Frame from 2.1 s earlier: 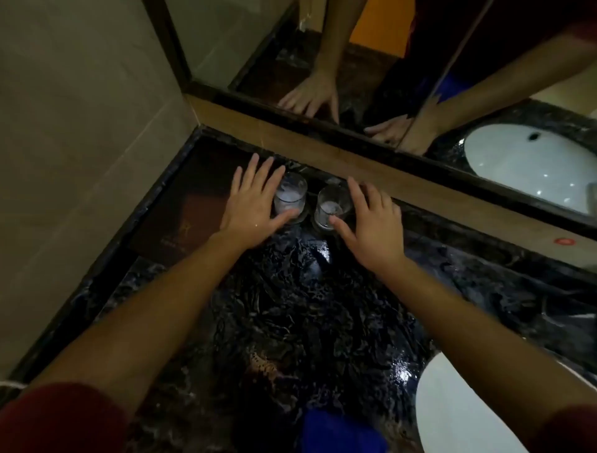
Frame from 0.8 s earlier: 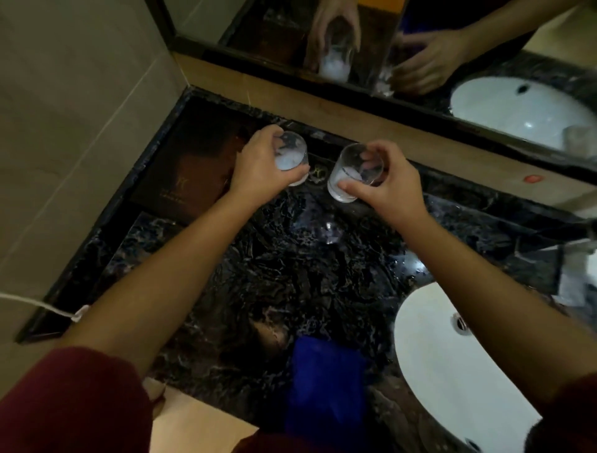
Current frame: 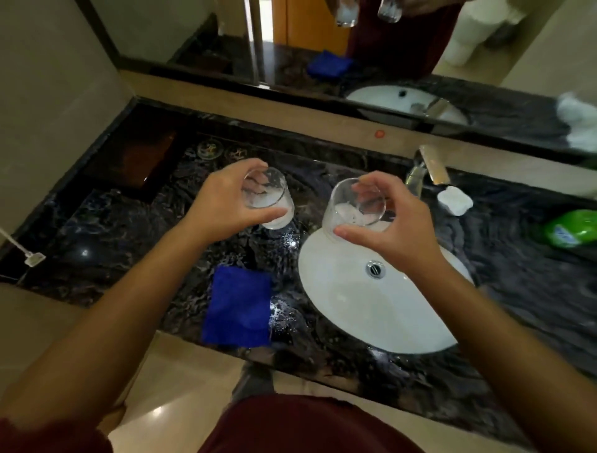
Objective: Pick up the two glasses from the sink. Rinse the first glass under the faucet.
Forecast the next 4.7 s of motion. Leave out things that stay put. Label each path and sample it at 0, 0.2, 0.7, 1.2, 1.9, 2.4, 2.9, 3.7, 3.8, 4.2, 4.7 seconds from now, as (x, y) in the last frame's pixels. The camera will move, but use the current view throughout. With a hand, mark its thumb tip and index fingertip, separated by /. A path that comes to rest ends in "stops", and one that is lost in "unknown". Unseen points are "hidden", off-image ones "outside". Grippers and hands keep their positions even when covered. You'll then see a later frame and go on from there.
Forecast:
clear drinking glass: (270, 197) (285, 228) (304, 301) (333, 344) (334, 353) stops
clear drinking glass: (354, 209) (384, 245) (388, 324) (400, 365) (397, 373) (395, 372) (395, 372) (400, 290) (399, 278) (387, 246) (393, 233)
left hand: (284, 213)/(267, 167) (300, 246)/(285, 197) (319, 327)/(307, 272) (348, 368)/(336, 321) (348, 380)/(340, 331) (370, 388)/(361, 329) (394, 401)/(397, 341) (406, 312)/(391, 275) (412, 293)/(389, 265) (401, 256)/(383, 232) (401, 247)/(390, 219)
right hand: (336, 232)/(359, 183) (366, 267)/(386, 219) (368, 345)/(389, 299) (384, 389)/(400, 344) (384, 395)/(398, 349) (384, 404)/(402, 343) (465, 384)/(475, 356) (465, 388)/(476, 357) (466, 387)/(476, 357) (472, 343)/(476, 324) (432, 187)/(439, 165)

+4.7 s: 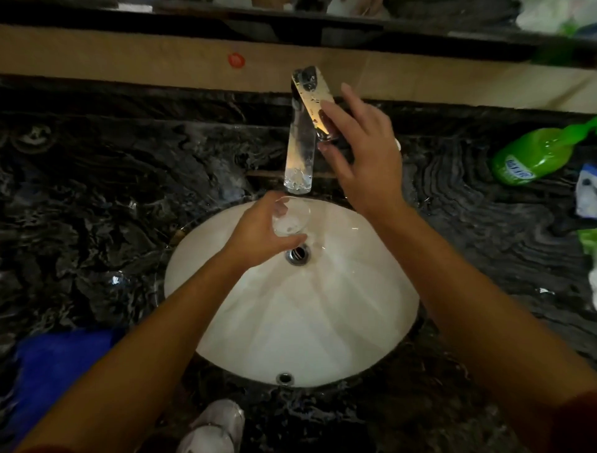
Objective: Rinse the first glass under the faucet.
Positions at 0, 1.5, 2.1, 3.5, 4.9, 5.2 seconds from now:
clear drinking glass: (291, 219) (291, 221) (293, 239) (290, 227) (283, 224) (296, 223)
chrome faucet lever: (315, 101) (320, 97) (324, 111) stops
left hand: (306, 238)/(288, 197) (309, 232)/(286, 202) (296, 225)/(291, 220) (283, 210)/(291, 211) (275, 230)/(292, 238) (269, 220)/(284, 229)
right hand: (325, 143)/(329, 102) (333, 113)/(333, 77) (297, 206)/(283, 226) (281, 213)/(276, 222) (281, 207)/(277, 214) (311, 204)/(291, 209)

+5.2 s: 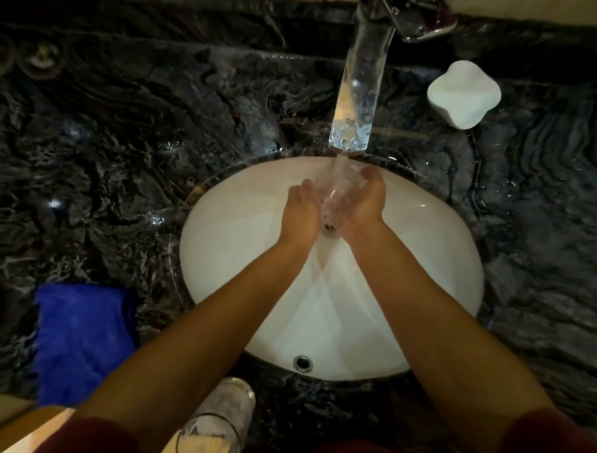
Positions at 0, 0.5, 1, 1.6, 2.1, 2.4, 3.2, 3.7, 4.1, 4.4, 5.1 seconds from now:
clear drinking glass: (336, 191) (327, 188) (318, 191) (331, 189) (336, 195) (329, 197) (345, 191) (332, 194) (319, 199) (335, 197) (323, 205)
left hand: (304, 184)/(320, 196) (316, 163)/(341, 181) (300, 169)/(327, 183) (325, 168)/(320, 181) (329, 179)/(328, 180) (310, 176)/(321, 186) (324, 172)/(334, 174) (319, 160)/(333, 178) (310, 170)/(326, 178) (313, 172)/(326, 187) (309, 186)/(324, 194)
right hand: (358, 169)/(333, 173) (321, 192)/(341, 173) (308, 201)/(325, 178) (322, 188)/(331, 186) (346, 171)/(330, 198) (331, 174)/(334, 180) (353, 180)/(325, 195) (340, 176)/(326, 190) (321, 174)/(322, 177) (346, 193)/(346, 205) (316, 183)/(307, 200)

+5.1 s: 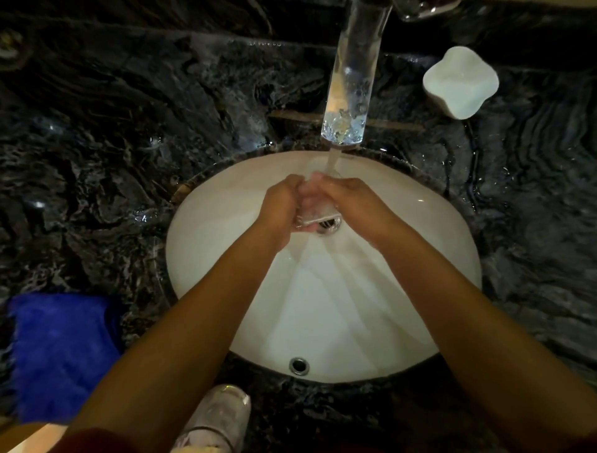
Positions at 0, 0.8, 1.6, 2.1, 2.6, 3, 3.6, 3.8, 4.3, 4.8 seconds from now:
clear drinking glass: (316, 202) (326, 192) (312, 194) (311, 204) (314, 190) (312, 207) (328, 197) (321, 205) (320, 203) (312, 196)
left hand: (302, 182)/(317, 190) (304, 167)/(318, 175) (282, 169)/(299, 176) (300, 187)/(305, 198) (281, 166)/(294, 170) (311, 178)/(319, 205) (300, 175)/(311, 174) (316, 177)/(322, 202) (299, 175)/(308, 185) (302, 167)/(303, 184)
right hand: (309, 179)/(300, 196) (339, 174)/(312, 180) (305, 208)/(298, 209) (312, 189)/(318, 187) (310, 193)/(307, 200) (319, 199)/(327, 199) (311, 206)/(312, 211) (326, 192)/(333, 190) (310, 202)/(317, 204) (330, 198)/(321, 199)

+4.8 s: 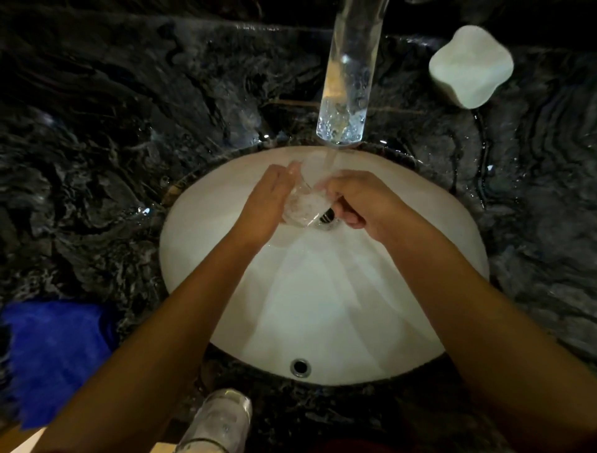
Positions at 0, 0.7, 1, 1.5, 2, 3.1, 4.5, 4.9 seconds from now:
clear drinking glass: (310, 193) (319, 207) (319, 189) (333, 199) (317, 199) (327, 200) (350, 227) (342, 250)
left hand: (298, 165)/(300, 181) (307, 164)/(335, 203) (304, 153)/(330, 183) (322, 155)/(334, 166) (311, 179)/(322, 185) (292, 166)/(310, 167) (371, 273)/(332, 181) (364, 287)/(324, 209)
right hand: (329, 195)/(320, 196) (324, 147)/(317, 193) (330, 150)/(316, 170) (340, 158)/(320, 192) (320, 180)/(325, 167) (318, 168)/(306, 199) (406, 205)/(340, 239) (396, 225)/(374, 191)

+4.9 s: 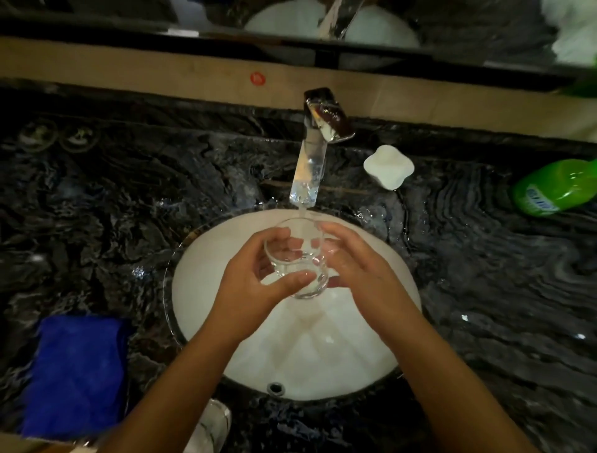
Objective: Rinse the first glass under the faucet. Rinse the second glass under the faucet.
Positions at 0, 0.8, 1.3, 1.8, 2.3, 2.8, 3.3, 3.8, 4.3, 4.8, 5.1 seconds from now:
clear drinking glass: (298, 257) (324, 342) (348, 329) (284, 350) (47, 441) outside (99, 449) (112, 448) outside stops
left hand: (308, 275)/(290, 235) (319, 280)/(346, 330) (339, 271)/(344, 301) (310, 373)/(263, 295) outside/(58, 372) outside/(71, 412) outside/(98, 412) outside/(106, 410) outside/(94, 426) outside outside/(155, 440)
right hand: (327, 242)/(317, 225) (327, 278)/(331, 309) (350, 273)/(340, 283) (314, 353)/(293, 291) (122, 409)/(90, 364) (122, 421)/(89, 404) (146, 422)/(120, 399) (161, 425)/(132, 398) (157, 401)/(133, 377) outside/(180, 418) outside/(168, 424)

